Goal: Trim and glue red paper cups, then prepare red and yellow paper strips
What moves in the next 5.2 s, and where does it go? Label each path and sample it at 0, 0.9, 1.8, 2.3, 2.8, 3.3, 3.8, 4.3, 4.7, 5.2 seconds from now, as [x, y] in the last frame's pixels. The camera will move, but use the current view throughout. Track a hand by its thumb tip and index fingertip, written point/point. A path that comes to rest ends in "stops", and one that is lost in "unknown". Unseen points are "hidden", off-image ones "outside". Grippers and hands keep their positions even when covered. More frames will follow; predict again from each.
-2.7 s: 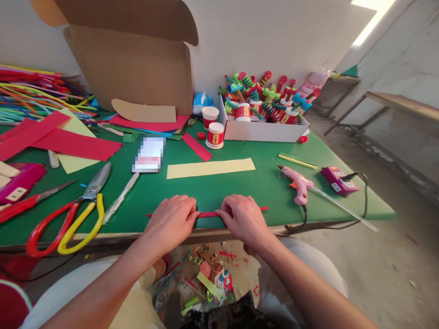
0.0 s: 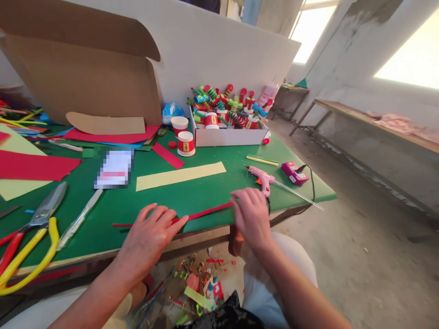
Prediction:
long red paper strip: [184, 218] [176, 221] [177, 220] [185, 216] [174, 219] [178, 218] [166, 223] [170, 225] stops
left hand: [168, 225]/[186, 219] [157, 226]/[186, 219] [164, 242]/[177, 226] [155, 246]/[170, 222] [125, 227]/[132, 232] [121, 226]/[121, 237] [123, 230]/[126, 238] [124, 234]/[132, 238] [125, 236]/[132, 237] [124, 237]/[130, 242]
right hand: [227, 202]/[222, 199] [209, 242]/[212, 210] [164, 271]/[174, 216] [168, 264]/[168, 219] [168, 266]/[164, 221] [171, 260]/[165, 220] [159, 253]/[160, 224] [163, 225]/[163, 227] [163, 230]/[165, 229] [163, 227]/[167, 229]

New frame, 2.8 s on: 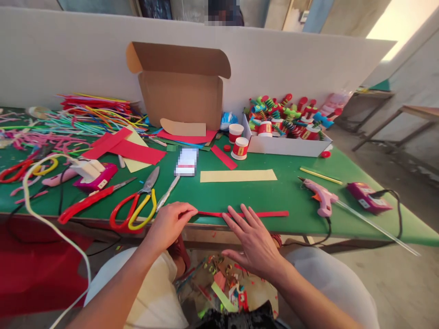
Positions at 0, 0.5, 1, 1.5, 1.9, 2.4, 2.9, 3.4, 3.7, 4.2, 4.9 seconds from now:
long red paper strip: [230, 215] [232, 215] [223, 216] [226, 219] [226, 219] [226, 219] [230, 218] [232, 217] [231, 217] [233, 217] [239, 219]
left hand: [196, 210]/[198, 216] [192, 208]/[190, 218] [193, 212]/[193, 219] [194, 215]/[196, 221] [196, 217]/[197, 220] [197, 218]/[197, 223] [193, 217]/[194, 224] [193, 214]/[190, 221] [193, 212]/[189, 221] [193, 212]/[190, 219] [230, 247]/[228, 216]
right hand: [221, 254]/[221, 215] [223, 250]/[221, 214] [216, 240]/[217, 216] [219, 217]/[219, 219] [219, 221]/[221, 221] [219, 219]/[223, 222] [221, 217]/[224, 221] [223, 216]/[226, 221] [222, 215]/[227, 220] [234, 222]/[216, 217] [216, 247]/[211, 214]

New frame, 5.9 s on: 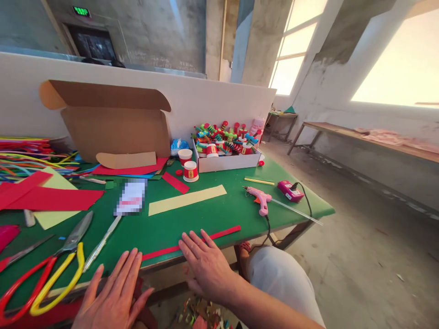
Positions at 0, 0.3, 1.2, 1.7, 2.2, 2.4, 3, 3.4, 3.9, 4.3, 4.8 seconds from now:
long red paper strip: [187, 246] [189, 245] [189, 242] [193, 242] [192, 214] [198, 211] stops
long yellow paper strip: [188, 199] [188, 199] [188, 199] [188, 199] [188, 199] [192, 197] [190, 192] [190, 190] [191, 242] [186, 242] [184, 245]
short red paper strip: [176, 183] [176, 183] [176, 183] [176, 183] [176, 183] [176, 183] [176, 183] [168, 184] [162, 189] stops
left hand: [148, 290]/[142, 254] [178, 275]/[169, 242] [174, 275]/[175, 244] [143, 275]/[151, 251] [156, 229]/[159, 235] [163, 210]/[167, 209] [163, 202]/[168, 203] [164, 207]/[167, 210] [175, 263]/[183, 243] [158, 263]/[166, 254] [166, 224]/[167, 226]
right hand: [185, 277]/[178, 243] [183, 279]/[177, 243] [176, 286]/[175, 243] [225, 242]/[225, 223] [182, 243]/[179, 228] [182, 242]/[180, 225] [179, 236]/[179, 219] [202, 218]/[196, 200] [192, 248]/[187, 242] [194, 252]/[191, 241] [193, 236]/[191, 233]

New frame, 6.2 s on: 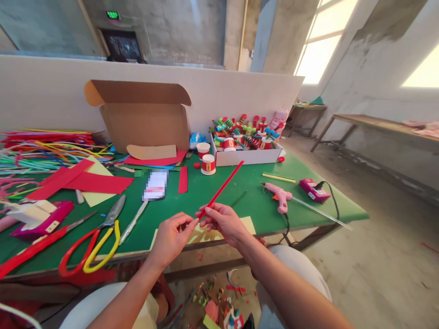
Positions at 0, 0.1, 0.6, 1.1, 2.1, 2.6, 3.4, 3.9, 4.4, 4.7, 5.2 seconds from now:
long red paper strip: [217, 195] [217, 194] [223, 196] [225, 200] [218, 200] [235, 186] [236, 193] [222, 207] [222, 217] stops
long yellow paper strip: [204, 234] [204, 234] [204, 234] [204, 234] [204, 234] [210, 230] [233, 181] [225, 191] stops
left hand: [198, 219]/[196, 229] [197, 218]/[195, 230] [196, 220]/[193, 230] [192, 215]/[188, 226] [177, 209]/[174, 219] [191, 237]/[188, 230] [199, 177]/[205, 187] [189, 216]/[184, 217] [182, 219]/[180, 226] [183, 218]/[183, 223] [81, 235]/[86, 239]
right hand: [203, 207]/[201, 210] [203, 208]/[200, 211] [206, 206]/[202, 211] [213, 200]/[212, 205] [226, 191]/[230, 199] [250, 179]/[255, 187] [256, 186]/[259, 192] [231, 197]/[236, 201] [245, 192]/[243, 194] [192, 237]/[184, 227] [192, 244]/[184, 227]

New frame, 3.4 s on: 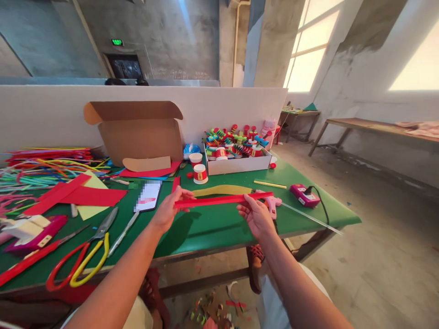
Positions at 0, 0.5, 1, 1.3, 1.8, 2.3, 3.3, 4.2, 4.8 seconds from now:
long red paper strip: [224, 200] [208, 215] [210, 225] stops
long yellow paper strip: [219, 189] [214, 199] stops
red utility knife: [38, 255] [38, 255] [38, 255] [38, 255] [34, 258] [31, 258] [45, 251] [45, 251] [10, 270]
left hand: [186, 186]/[194, 196] [174, 225]/[172, 226] [171, 229]/[169, 236] [171, 228]/[172, 232] [70, 248]/[75, 252] [51, 242]/[60, 241] [158, 249]/[176, 235] [119, 242]/[137, 225] [35, 251]/[33, 254]
right hand: [241, 193]/[245, 199] [217, 205]/[223, 209] [228, 199]/[227, 201] [179, 246]/[173, 237] [180, 254]/[173, 236] [183, 240]/[176, 235] [184, 260]/[185, 231] [183, 252]/[177, 231] [188, 233]/[181, 234]

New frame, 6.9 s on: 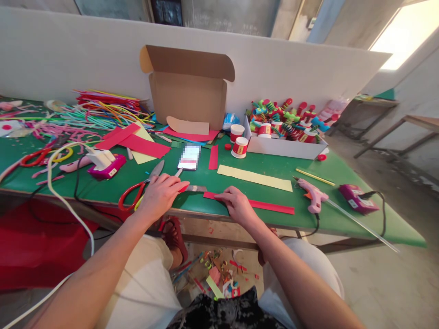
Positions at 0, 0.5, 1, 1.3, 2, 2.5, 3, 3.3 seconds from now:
red utility knife: [171, 189] [170, 190] [174, 194] [176, 194] [177, 196] stops
left hand: [177, 189]/[188, 184] [176, 189]/[186, 185] [178, 195]/[190, 192] [176, 195]/[194, 194] stops

